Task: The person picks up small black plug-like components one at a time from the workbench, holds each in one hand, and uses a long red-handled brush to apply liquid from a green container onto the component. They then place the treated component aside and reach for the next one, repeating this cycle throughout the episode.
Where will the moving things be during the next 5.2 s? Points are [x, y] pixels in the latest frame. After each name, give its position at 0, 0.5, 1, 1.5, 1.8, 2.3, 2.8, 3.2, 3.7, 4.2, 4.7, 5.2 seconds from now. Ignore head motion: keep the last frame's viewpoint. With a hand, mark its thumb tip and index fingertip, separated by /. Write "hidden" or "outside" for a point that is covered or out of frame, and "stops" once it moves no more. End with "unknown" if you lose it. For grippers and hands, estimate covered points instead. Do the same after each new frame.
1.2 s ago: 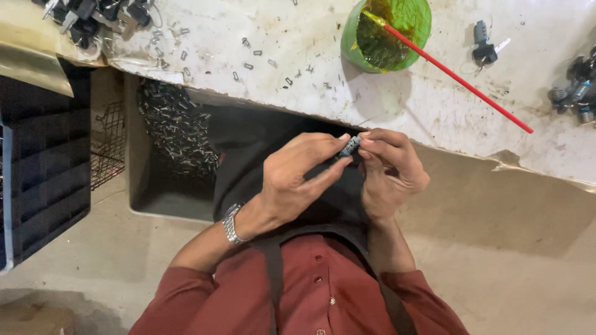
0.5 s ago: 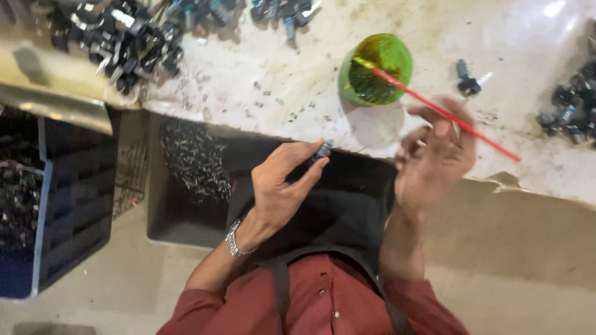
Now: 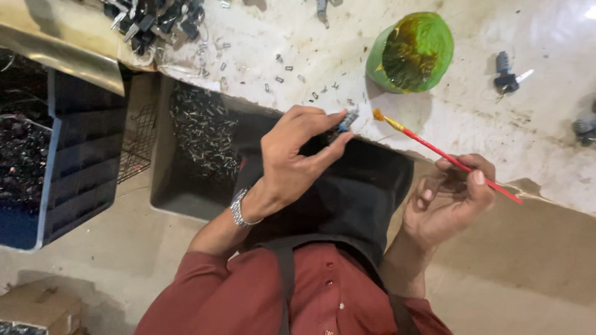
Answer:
red-handled brush: [447, 157] [484, 159] [483, 94] [483, 94] [483, 94] [483, 94] [483, 94] [483, 94] [483, 94] [483, 94] [452, 152] [490, 125]
lock cylinder with black key: hidden hidden hidden outside outside outside outside [331, 106] [364, 154] [339, 140] [350, 118] [285, 132]
left hand: [345, 134]/[339, 111] [351, 143]/[346, 119] [319, 53]/[326, 27] outside outside outside outside [345, 102]/[341, 83] [365, 160]/[359, 147] [344, 148]/[343, 124] [349, 129]/[343, 108] [292, 133]/[285, 114]
right hand: [487, 178]/[471, 161] [524, 179]/[506, 165] [387, 129]/[401, 108] [352, 134]/[370, 102] [359, 136]/[366, 105] [389, 157]/[392, 151] [387, 155]/[390, 150] [385, 149]/[387, 146] [376, 154]/[384, 152] [462, 130]/[466, 123] [502, 173]/[477, 163] [501, 133]/[476, 125]

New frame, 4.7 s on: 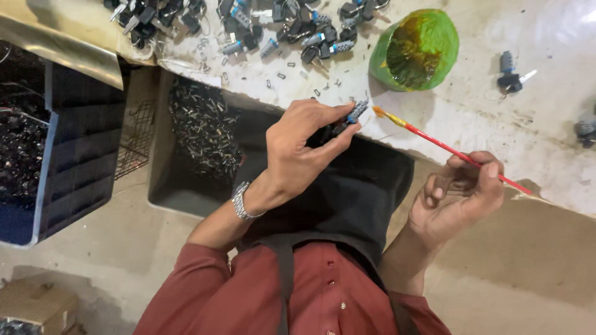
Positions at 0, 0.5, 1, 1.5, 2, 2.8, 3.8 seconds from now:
red-handled brush: [453, 152] [493, 125] [482, 93] [482, 93] [482, 93] [482, 93] [468, 111]
lock cylinder with black key: [352, 115] [286, 129] hidden hidden hidden hidden hidden
lock cylinder with black key: [337, 47] [337, 47] [336, 57] [319, 101] [368, 165] [352, 145] [265, 131]
left hand: [350, 127]/[345, 105] [293, 130]/[286, 111] [325, 64]/[320, 46] [314, 107]/[312, 82] [355, 158]/[367, 165] [338, 140]/[351, 147] [258, 129]/[261, 128]
right hand: [504, 173]/[478, 163] [504, 133]/[478, 124] [355, 132]/[369, 102] [366, 127]/[374, 99] [386, 159]/[389, 158] [476, 123]/[488, 107] [477, 126]/[466, 118]

